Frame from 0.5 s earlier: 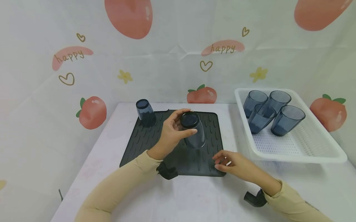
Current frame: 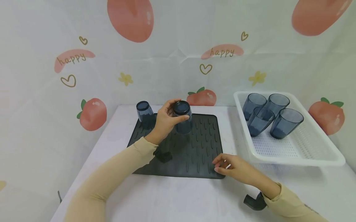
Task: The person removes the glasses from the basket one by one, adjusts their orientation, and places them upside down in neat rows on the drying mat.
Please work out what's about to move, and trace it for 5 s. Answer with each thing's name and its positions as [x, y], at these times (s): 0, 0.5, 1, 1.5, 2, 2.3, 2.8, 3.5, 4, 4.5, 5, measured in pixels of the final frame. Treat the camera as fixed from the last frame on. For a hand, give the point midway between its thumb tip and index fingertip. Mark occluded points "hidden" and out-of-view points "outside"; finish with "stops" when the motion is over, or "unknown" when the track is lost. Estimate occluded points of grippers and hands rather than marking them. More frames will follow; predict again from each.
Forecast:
blue translucent glass: [182, 117] [177, 109] [178, 109] [177, 113] stops
left hand: [181, 108] [177, 99] [178, 99] [177, 102] [176, 104] stops
right hand: [213, 168] [212, 169] [213, 169] [213, 170] [213, 170] [211, 170] [210, 169] [212, 165] [223, 149] [248, 125] [277, 103]

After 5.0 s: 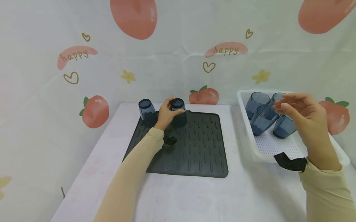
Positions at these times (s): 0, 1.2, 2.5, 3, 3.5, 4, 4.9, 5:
right hand: [282, 102] [304, 96] [293, 108] [293, 110] [293, 111] [292, 113] [292, 117] [293, 118]

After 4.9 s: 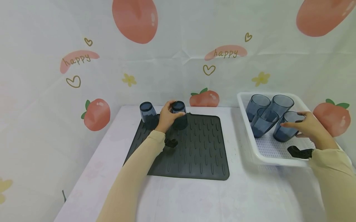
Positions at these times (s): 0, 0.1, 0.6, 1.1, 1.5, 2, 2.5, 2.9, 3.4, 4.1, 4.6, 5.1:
blue translucent glass: [288, 127] [288, 128] [289, 136] [296, 131] [299, 125] [292, 116] [275, 117] [263, 120] [249, 121] [232, 126] [226, 127] [223, 128]
left hand: [178, 106] [178, 106] [179, 107] [179, 107] [179, 107] [178, 107] [176, 105] [171, 104] [178, 107] [195, 121] [203, 126] [207, 128]
right hand: [292, 118] [293, 120] [292, 127] [301, 122] [299, 117] [300, 113] [286, 115] [271, 118] [256, 119] [239, 124] [234, 126] [233, 126]

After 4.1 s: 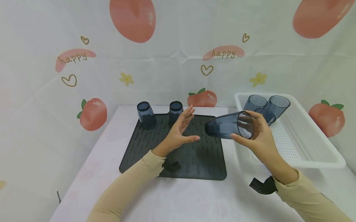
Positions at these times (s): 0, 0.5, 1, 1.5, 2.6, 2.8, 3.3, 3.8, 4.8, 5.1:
blue translucent glass: [230, 126] [224, 128] [221, 128] [217, 131] [209, 132] [208, 131] [203, 129] [198, 123] [200, 108] [203, 107]
left hand: [193, 121] [201, 126] [205, 128] [206, 133] [195, 124] [196, 121] [198, 116] [195, 112] [204, 99] [205, 97]
right hand: [237, 125] [232, 126] [230, 126] [227, 130] [217, 139] [214, 140] [214, 141] [214, 151] [212, 169] [211, 170]

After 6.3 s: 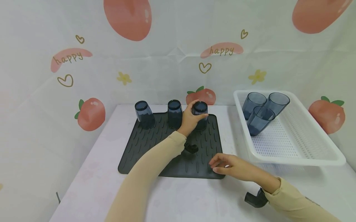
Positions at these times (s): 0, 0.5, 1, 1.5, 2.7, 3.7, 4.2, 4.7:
right hand: [211, 169] [210, 169] [207, 170] [207, 170] [217, 150] [261, 105] [277, 94] [276, 96]

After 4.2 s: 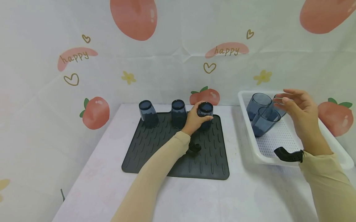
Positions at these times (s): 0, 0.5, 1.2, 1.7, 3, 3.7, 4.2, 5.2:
right hand: [284, 95] [282, 97] [276, 102] [270, 104] [266, 110] [267, 112] stops

